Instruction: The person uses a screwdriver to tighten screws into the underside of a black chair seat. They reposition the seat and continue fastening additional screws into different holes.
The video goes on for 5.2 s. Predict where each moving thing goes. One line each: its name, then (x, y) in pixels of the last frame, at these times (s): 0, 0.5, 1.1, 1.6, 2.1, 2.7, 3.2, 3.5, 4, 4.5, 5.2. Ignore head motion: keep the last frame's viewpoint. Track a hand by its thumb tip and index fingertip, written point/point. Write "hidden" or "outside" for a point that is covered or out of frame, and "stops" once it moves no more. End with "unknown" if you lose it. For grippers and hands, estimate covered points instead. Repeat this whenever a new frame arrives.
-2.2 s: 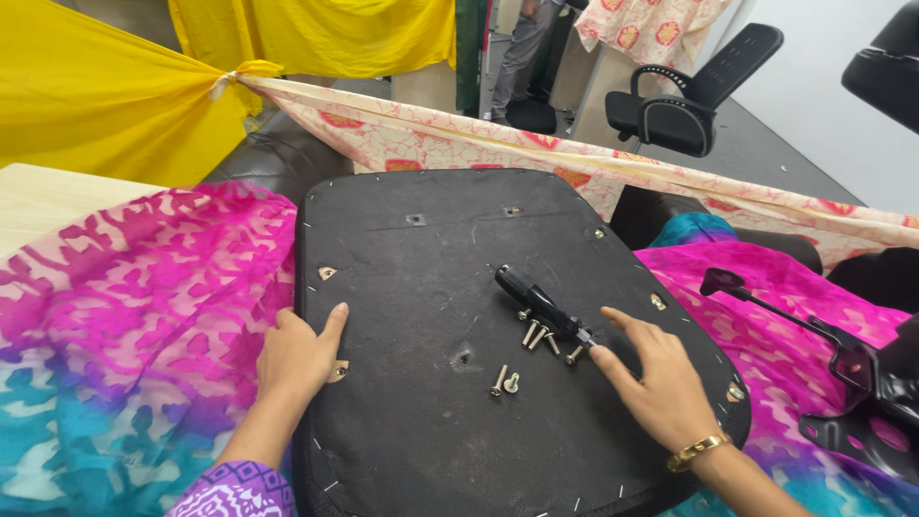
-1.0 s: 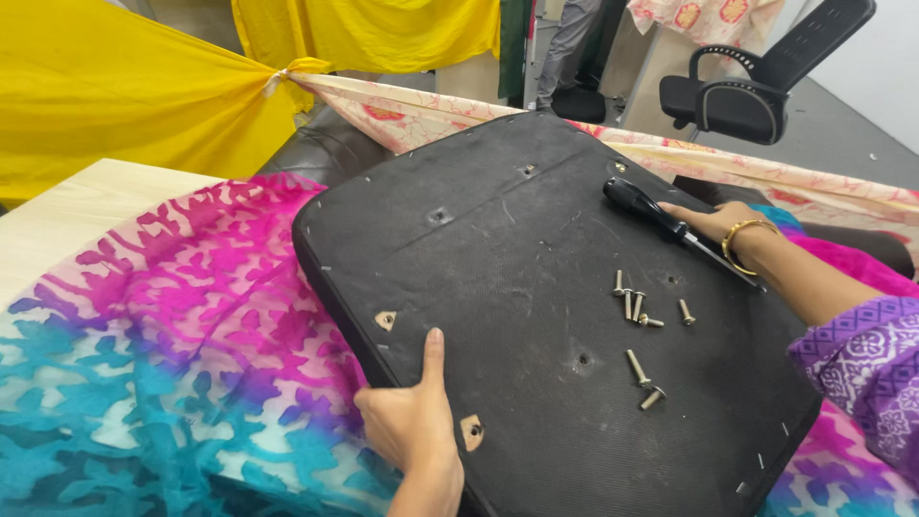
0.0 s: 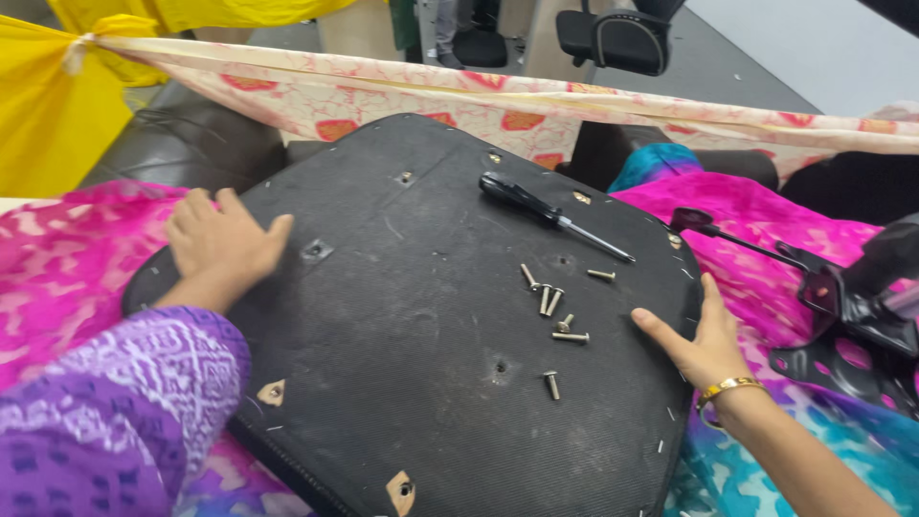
black chair seat: (424, 323) (430, 309) (451, 348) (423, 381) (468, 408) stops
black-handled screwdriver: (550, 215) (550, 215) (550, 215) (550, 215) (550, 215) (586, 242) outside outside outside outside outside
short silver screw: (553, 383) (553, 383) (553, 383) (553, 383) (553, 383) (553, 383) (553, 383) (553, 383) (628, 437) (716, 500) outside
left hand: (285, 220)/(220, 202) (255, 211)/(223, 243) (195, 281)/(128, 314) (412, 300)/(357, 272) (599, 420)/(563, 342) (588, 422)/(544, 349) (571, 414)/(539, 349) (618, 406)/(579, 359) (625, 396)/(628, 395) (660, 452)/(658, 423) outside
right hand: (636, 318)/(705, 275) (664, 293)/(675, 301) (655, 243)/(665, 250) (628, 238)/(635, 209) (586, 210)/(593, 177) (581, 219)/(572, 225) (702, 335)/(677, 346) (693, 338)/(670, 345) (677, 342)/(648, 348) (692, 366)/(665, 354) (834, 497)/(812, 469)

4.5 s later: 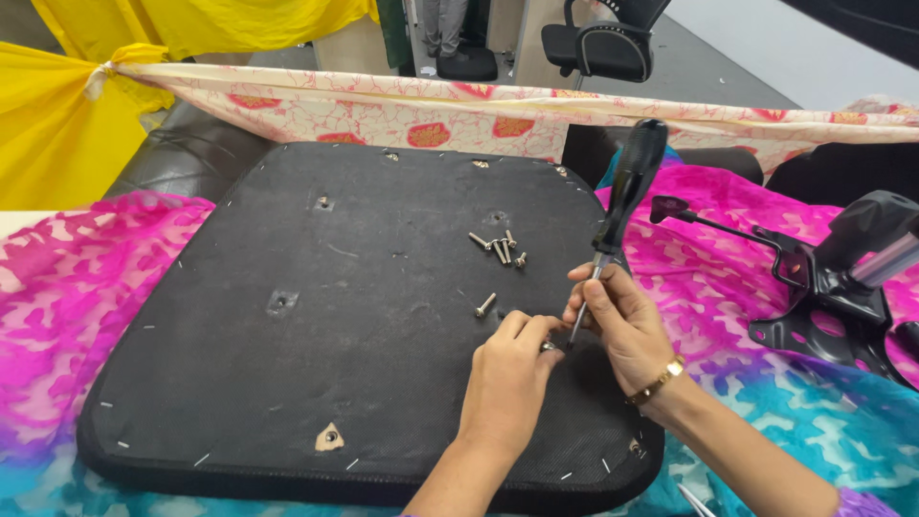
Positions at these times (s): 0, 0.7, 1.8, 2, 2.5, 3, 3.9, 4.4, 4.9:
black-handled screwdriver: (613, 230) (779, 323) (792, 412) (810, 417) (823, 337) (741, 288) (615, 261) (607, 269) (610, 277)
short silver screw: (550, 346) (642, 438) (658, 426) (664, 416) (597, 392) (536, 371) (518, 309) (453, 302) (448, 300)
long silver screw: (485, 304) (485, 304) (485, 304) (485, 304) (485, 304) (485, 304) (485, 304) (485, 304) (488, 354)
left hand: (560, 356)/(558, 331) (647, 445)/(666, 386) (662, 465)/(671, 421) (651, 464)/(678, 402) (659, 421)/(671, 388) (553, 381)/(552, 358) (517, 309)/(525, 284) (467, 311)/(458, 282) (547, 322)/(541, 309)
right hand: (590, 284)/(572, 280) (711, 383)/(699, 366) (672, 421)/(683, 414) (696, 416)/(697, 414) (731, 378)/(710, 375) (664, 343)/(642, 340) (612, 309)/(599, 327) stops

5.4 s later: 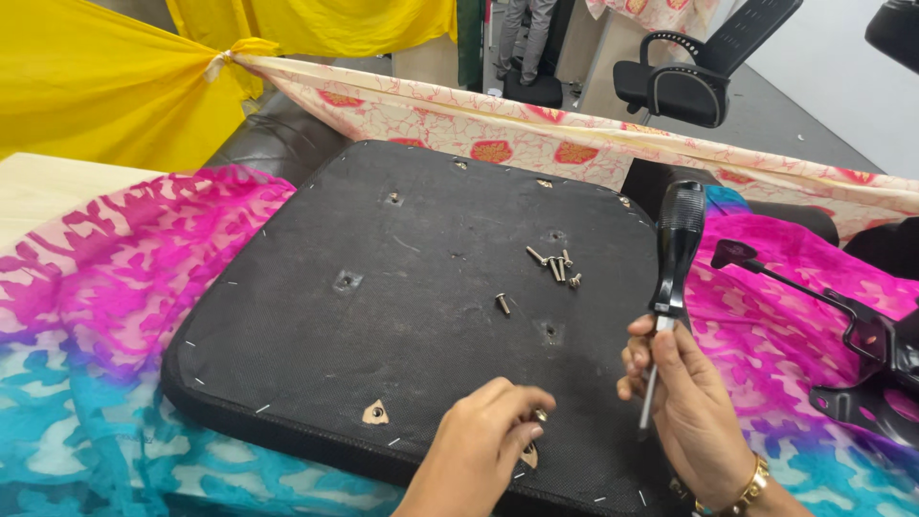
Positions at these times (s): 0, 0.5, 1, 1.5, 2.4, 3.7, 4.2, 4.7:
black-handled screwdriver: (669, 294) (639, 297) (638, 311) (638, 314) (664, 335) (617, 339) (661, 399) (730, 429)
long silver screw: (540, 415) (553, 446) hidden hidden (544, 437) hidden hidden hidden
left hand: (540, 426)/(548, 405) (562, 428)/(548, 436) (558, 415)/(536, 425) (545, 413)/(528, 419) (556, 455)/(537, 437) (566, 443)/(551, 436) (561, 466)/(541, 467) (607, 485)/(582, 474)
right hand: (668, 336)/(637, 343) (606, 350)/(588, 349) (597, 362)/(580, 361) (593, 363)/(577, 359) (602, 381)/(588, 372) (567, 393)/(581, 334) (660, 400)/(732, 267) (689, 374)/(793, 291)

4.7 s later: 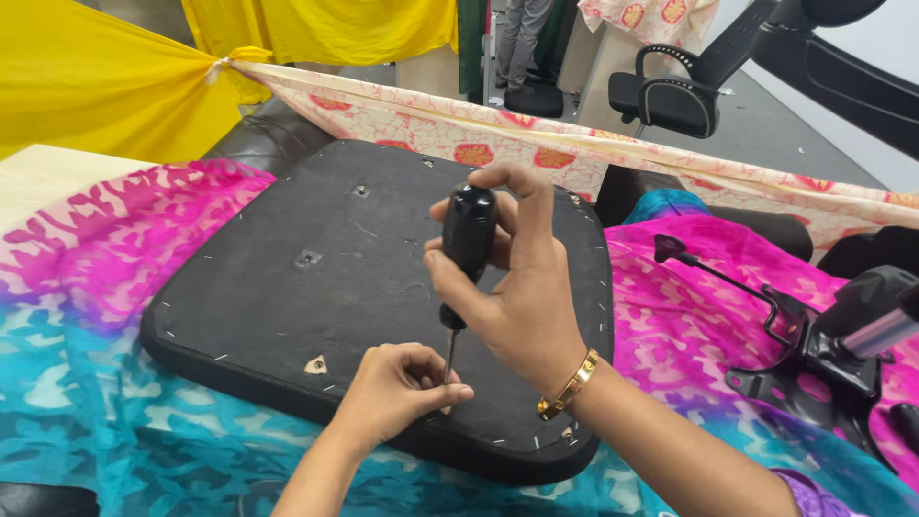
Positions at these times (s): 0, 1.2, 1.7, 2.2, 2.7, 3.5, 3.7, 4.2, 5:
black-handled screwdriver: (459, 287) (395, 296) (377, 294) (400, 274) (402, 278) (413, 282) (397, 282) (397, 283) (389, 283)
left hand: (468, 390)/(452, 389) (451, 377)/(451, 375) (448, 375)/(450, 379) (444, 375)/(450, 372) (453, 372)/(441, 387) (453, 373)/(443, 383) (451, 372)/(443, 374) stops
right hand: (425, 255)/(474, 177) (361, 253)/(357, 192) (375, 250)/(356, 199) (412, 223)/(385, 189) (411, 221)/(386, 186) (381, 228)/(398, 194) (415, 227)/(384, 196) (395, 229)/(376, 196) (395, 227)/(372, 189)

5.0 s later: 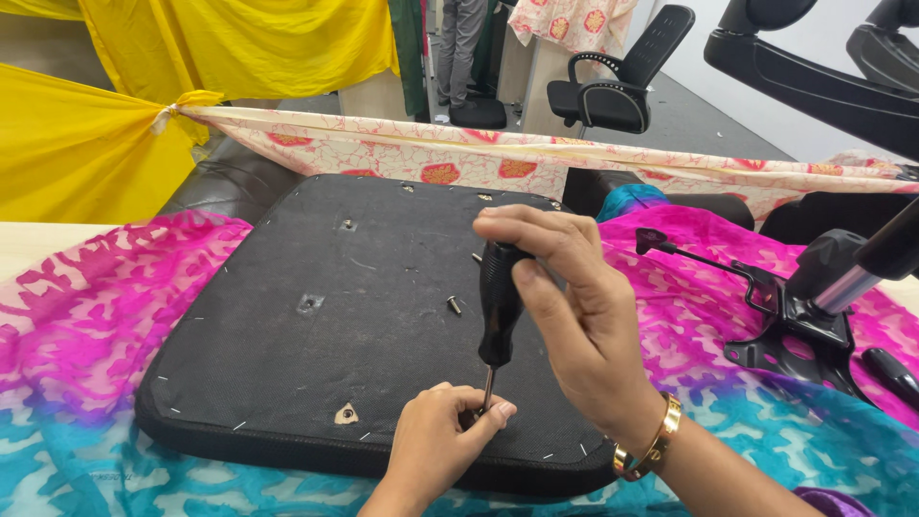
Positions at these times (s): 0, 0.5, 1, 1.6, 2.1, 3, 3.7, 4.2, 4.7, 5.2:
black-handled screwdriver: (498, 327) (505, 321) (507, 321) (504, 325) (503, 330) (509, 323) (515, 326) (503, 328) (518, 331) (509, 331)
right hand: (509, 272)/(487, 232) (534, 259)/(505, 228) (534, 256)/(508, 229) (506, 272)/(506, 231) (539, 274)/(511, 241) (526, 264)/(519, 220) (497, 265)/(539, 225) (502, 280)/(512, 226) (515, 268)/(536, 230) (511, 271)/(525, 230)

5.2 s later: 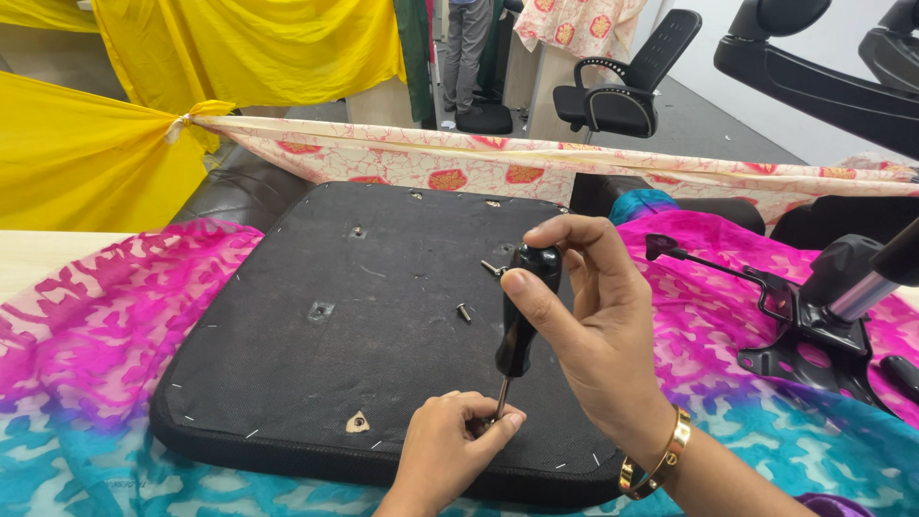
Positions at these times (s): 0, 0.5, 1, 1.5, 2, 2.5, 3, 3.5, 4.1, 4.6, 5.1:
right hand: (517, 277)/(531, 237) (519, 280)/(550, 240) (536, 277)/(536, 229) (519, 283)/(536, 240) (502, 294)/(527, 247) (513, 292)/(522, 245) (518, 284)/(526, 246) (525, 276)/(535, 244) (534, 277)/(525, 240) (540, 274)/(528, 238) (526, 273)/(534, 241)

